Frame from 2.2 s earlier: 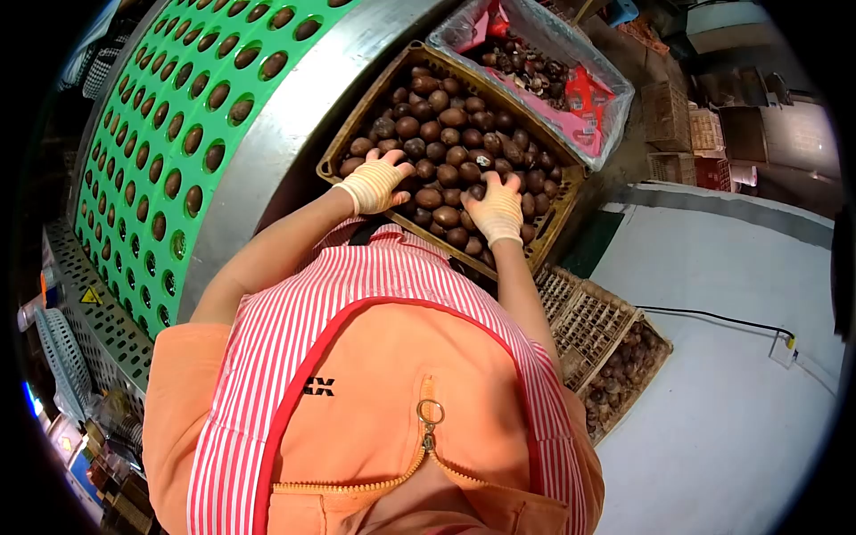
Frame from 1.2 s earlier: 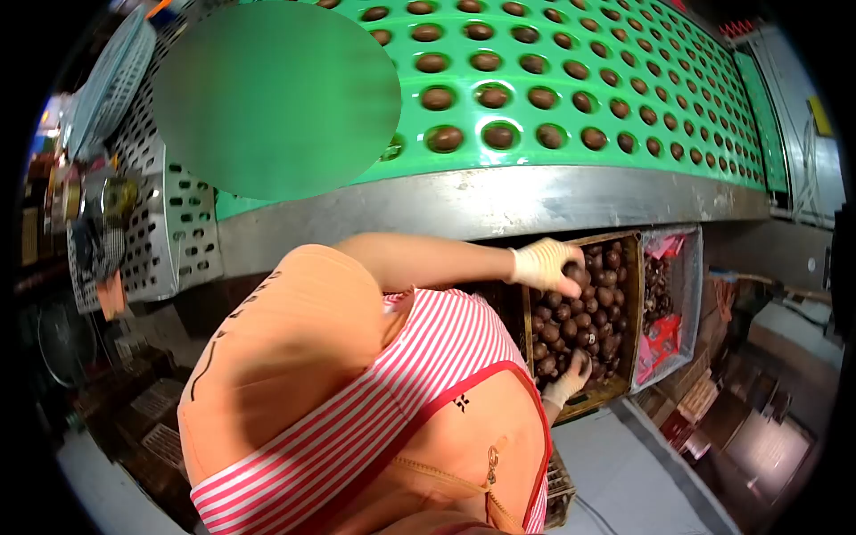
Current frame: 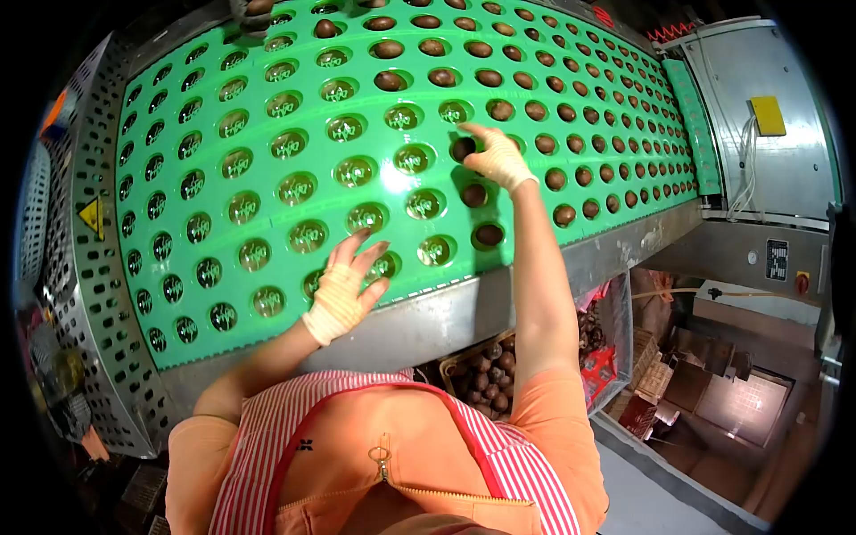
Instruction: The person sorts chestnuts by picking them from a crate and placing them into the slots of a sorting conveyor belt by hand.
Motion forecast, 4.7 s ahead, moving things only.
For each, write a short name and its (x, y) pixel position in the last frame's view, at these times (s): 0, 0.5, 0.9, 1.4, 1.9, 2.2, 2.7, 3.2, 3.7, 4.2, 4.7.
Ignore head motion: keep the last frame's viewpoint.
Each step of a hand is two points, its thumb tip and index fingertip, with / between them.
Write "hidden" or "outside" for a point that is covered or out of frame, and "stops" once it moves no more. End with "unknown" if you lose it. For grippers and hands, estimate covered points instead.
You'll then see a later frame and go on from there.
handful of brown chestnuts: hidden hidden hidden hidden (496, 368) (483, 371) (466, 389) (475, 408) (371, 206) (380, 262) hidden
handful of brown chestnuts: hidden hidden hidden hidden (498, 420) (493, 418) (489, 419) (533, 380) (463, 174) hidden hidden
left hand: (384, 285)/(382, 244) (370, 270)/(374, 243) (478, 411)/(503, 389) (488, 401)/(506, 383) (468, 393)/(492, 381) (474, 388)/(485, 371) (448, 421)/(464, 396) (469, 432)/(482, 404) (386, 218)/(380, 185) (399, 284)/(413, 252) (444, 203)/(457, 167)
right hand: (468, 158)/(462, 129) (428, 219)/(423, 198) (460, 428)/(467, 423) (492, 422)/(510, 410) (480, 423)/(508, 402) (481, 416)/(498, 413) (474, 416)/(493, 409) (522, 385)/(540, 370) (451, 195)/(448, 160) (425, 247)/(443, 216) (452, 409)/(465, 398)

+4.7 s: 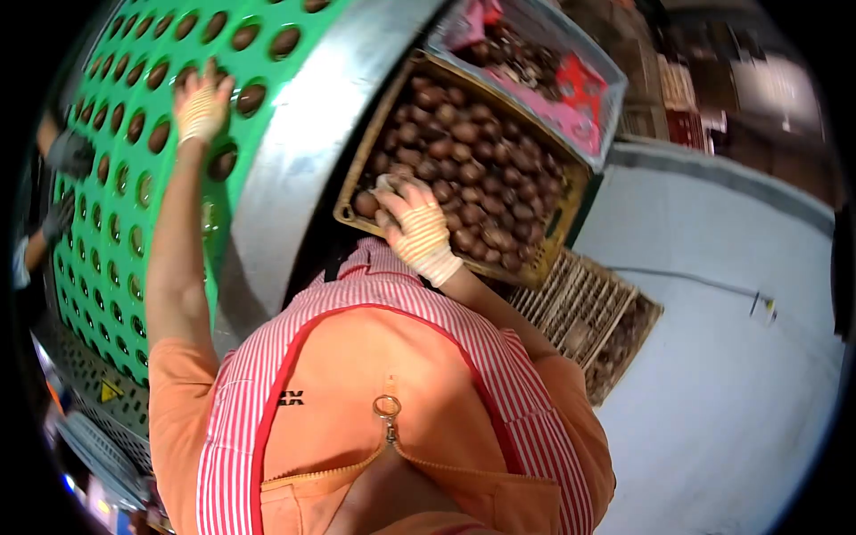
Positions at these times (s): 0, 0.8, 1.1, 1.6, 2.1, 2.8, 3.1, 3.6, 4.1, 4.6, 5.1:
handful of brown chestnuts: hidden (429, 184) (430, 186) (429, 188) (165, 297) (108, 241) (110, 244) hidden hidden hidden hidden
handful of brown chestnuts: hidden (521, 178) (519, 172) (501, 191) (203, 203) (114, 153) (117, 170) hidden hidden hidden hidden
handful of brown chestnuts: hidden hidden hidden hidden hidden hidden hidden hidden hidden (490, 152) (472, 172)
left hand: (229, 83)/(210, 59) (456, 213)/(451, 180) (450, 218)/(445, 185) (448, 219)/(447, 182) (149, 293)/(154, 274) (100, 237)/(103, 226) (120, 241)/(115, 233) (168, 256)/(158, 247) (250, 219)/(213, 197) (432, 167)/(445, 136) (422, 178)/(440, 149)
right hand: (386, 213)/(384, 190) (503, 187)/(509, 171) (514, 205)/(503, 177) (486, 211)/(493, 182) (215, 230)/(188, 208) (106, 173)/(107, 154) (121, 192)/(115, 175) (169, 214)/(173, 205) (363, 193)/(363, 164) (474, 167)/(480, 141) (453, 180)/(468, 154)

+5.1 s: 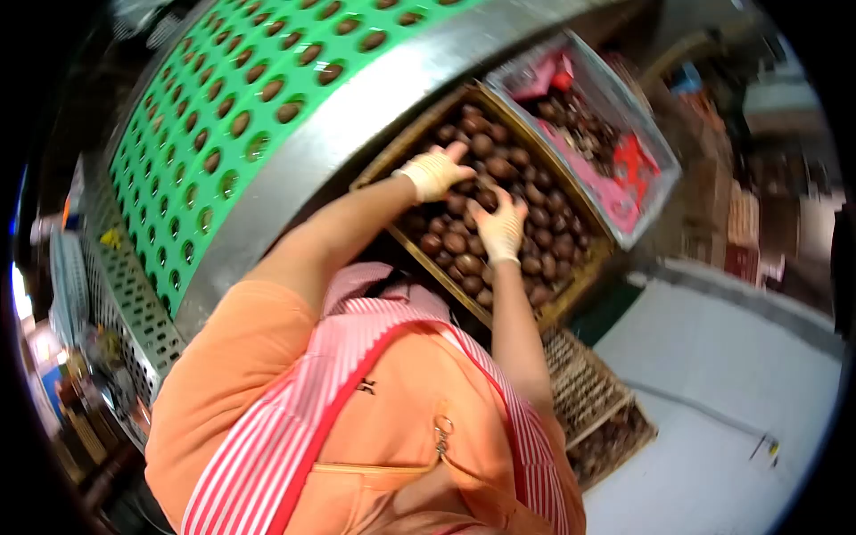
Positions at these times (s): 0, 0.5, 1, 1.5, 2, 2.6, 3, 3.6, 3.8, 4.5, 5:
handful of brown chestnuts: (452, 160) (342, 176) (172, 234) (154, 187) (165, 210) hidden hidden hidden hidden hidden hidden
handful of brown chestnuts: (491, 203) (383, 156) (185, 185) (168, 158) (175, 181) (182, 169) hidden hidden hidden hidden hidden
handful of brown chestnuts: hidden hidden hidden hidden hidden hidden hidden hidden (420, 212) (432, 203) (443, 212)
left hand: (445, 195)/(470, 174) (343, 170)/(362, 148) (173, 231)/(169, 221) (150, 180)/(150, 175) (170, 214)/(167, 201) (172, 235)/(173, 226) (186, 177)/(184, 164) (304, 177)/(292, 139) (421, 252)/(444, 202) (438, 244)/(442, 211) (433, 249)/(449, 223)
right hand: (469, 203)/(494, 187) (364, 160)/(377, 138) (194, 191)/(184, 191) (165, 162)/(161, 155) (175, 184)/(172, 178) (182, 172)/(180, 168) (212, 191)/(204, 186) (471, 285)/(507, 261) (451, 268)/(466, 231) (457, 275)/(470, 250) (459, 272)/(485, 252)

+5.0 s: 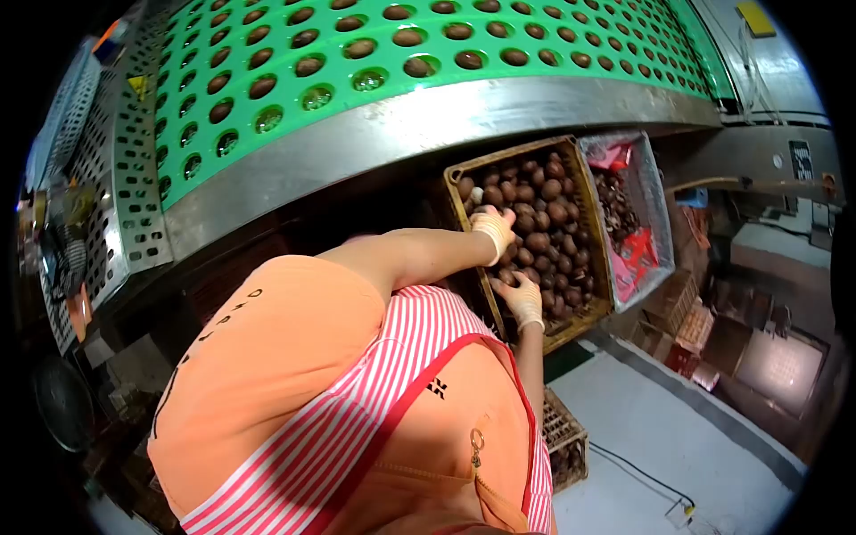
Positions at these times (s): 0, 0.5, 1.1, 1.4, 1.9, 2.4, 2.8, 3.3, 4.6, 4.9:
handful of brown chestnuts: (504, 227) (442, 146) (181, 156) (212, 149) (184, 140) hidden hidden hidden hidden hidden
handful of brown chestnuts: (514, 281) (542, 249) (269, 92) (343, 70) (368, 78) hidden hidden hidden hidden hidden
handful of brown chestnuts: hidden hidden hidden hidden hidden hidden hidden (511, 197) (401, 119) (184, 139)
handful of brown chestnuts: hidden hidden hidden hidden hidden hidden hidden (547, 268) (534, 228) (543, 194)
left hand: (483, 255)/(502, 238) (447, 127)/(471, 137) (200, 154)/(186, 144) (223, 154)/(218, 143) (194, 124)/(195, 120) (190, 149)/(193, 139) (197, 135)/(189, 121) (500, 226)/(531, 199) (411, 143)/(421, 128) (190, 146)/(196, 120)
right hand: (493, 283)/(515, 274) (543, 235)/(539, 232) (266, 125)/(269, 102) (322, 75)/(338, 74) (365, 88)/(359, 75) (380, 86)/(378, 72) (572, 239)/(581, 231) (526, 260)/(560, 245) (519, 228)/(539, 215) (532, 186)/(550, 180)

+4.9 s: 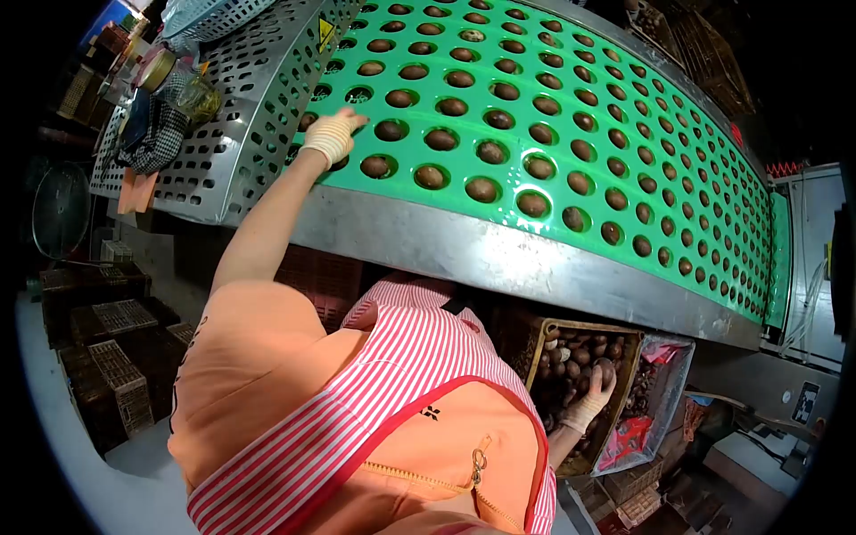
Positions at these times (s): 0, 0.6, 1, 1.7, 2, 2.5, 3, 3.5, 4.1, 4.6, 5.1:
handful of brown chestnuts: (341, 128) (321, 118) hidden hidden hidden hidden hidden hidden hidden hidden hidden
handful of brown chestnuts: (599, 374) (554, 301) (565, 359) (517, 483) (512, 479) (522, 472) (627, 264) (574, 117) (586, 204) hidden hidden
handful of brown chestnuts: hidden hidden hidden hidden (554, 414) (542, 414) (532, 166) (529, 119) (560, 169) hidden hidden
left hand: (344, 139)/(363, 119) (328, 116)/(330, 106) (338, 112)/(336, 111) (545, 422)/(567, 410) (537, 432)/(552, 418) (520, 427)/(532, 420) (535, 189)/(538, 174) (530, 133)/(526, 117) (560, 178)/(567, 166) (565, 193)/(583, 187) (545, 406)/(566, 396)
right hand: (596, 368)/(609, 364) (567, 292)/(573, 282) (580, 352)/(586, 340) (524, 498)/(534, 476) (520, 493)/(530, 471) (534, 494)/(542, 469) (612, 260)/(628, 253) (568, 128)/(563, 106) (579, 207)/(584, 196) (544, 372)/(555, 365) (542, 419)/(564, 423)

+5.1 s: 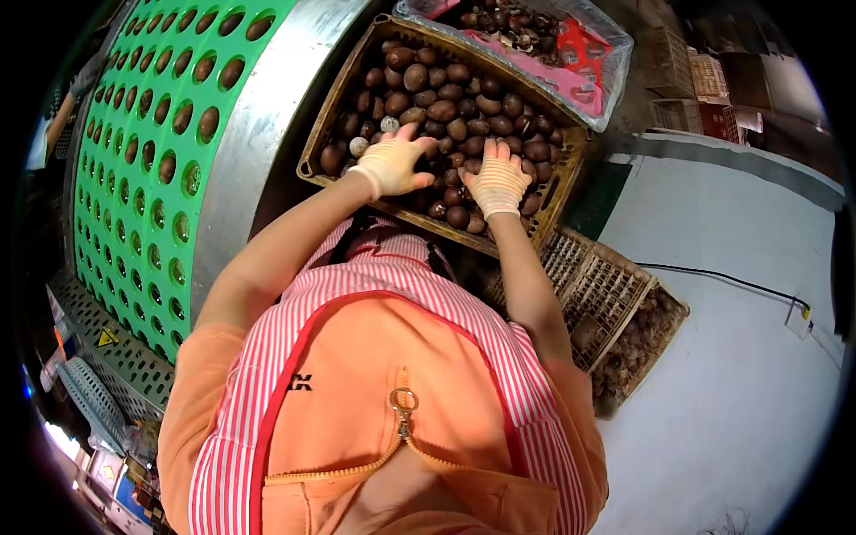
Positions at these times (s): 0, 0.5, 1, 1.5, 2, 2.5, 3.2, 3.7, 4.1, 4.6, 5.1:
handful of brown chestnuts: (412, 151) (410, 148) (378, 145) (154, 265) (129, 246) (121, 235) hidden hidden hidden hidden hidden
handful of brown chestnuts: (488, 162) (482, 166) (479, 172) (155, 193) (137, 198) (140, 108) hidden hidden hidden hidden hidden
handful of brown chestnuts: hidden hidden hidden hidden hidden hidden hidden hidden (400, 75) (421, 69) (437, 68)
handful of brown chestnuts: hidden hidden hidden hidden hidden hidden hidden hidden (452, 112) (445, 117) (430, 125)
left hand: (425, 180)/(431, 142) (435, 167)/(422, 144) (402, 165)/(396, 133) (166, 266)/(154, 258) (130, 246)/(124, 240) (122, 231)/(117, 222) (142, 201)/(139, 203) (171, 195)/(156, 180) (406, 104)/(412, 59) (412, 102)/(431, 71) (448, 96)/(449, 61)
right hand: (466, 175)/(489, 145) (464, 183)/(478, 162) (471, 189)/(475, 164) (150, 209)/(151, 191) (141, 211)/(134, 193) (130, 112)/(136, 93) (244, 99)/(248, 77) (482, 176)/(497, 162) (431, 123)/(455, 96) (426, 128)/(438, 102) (412, 141)/(422, 113)

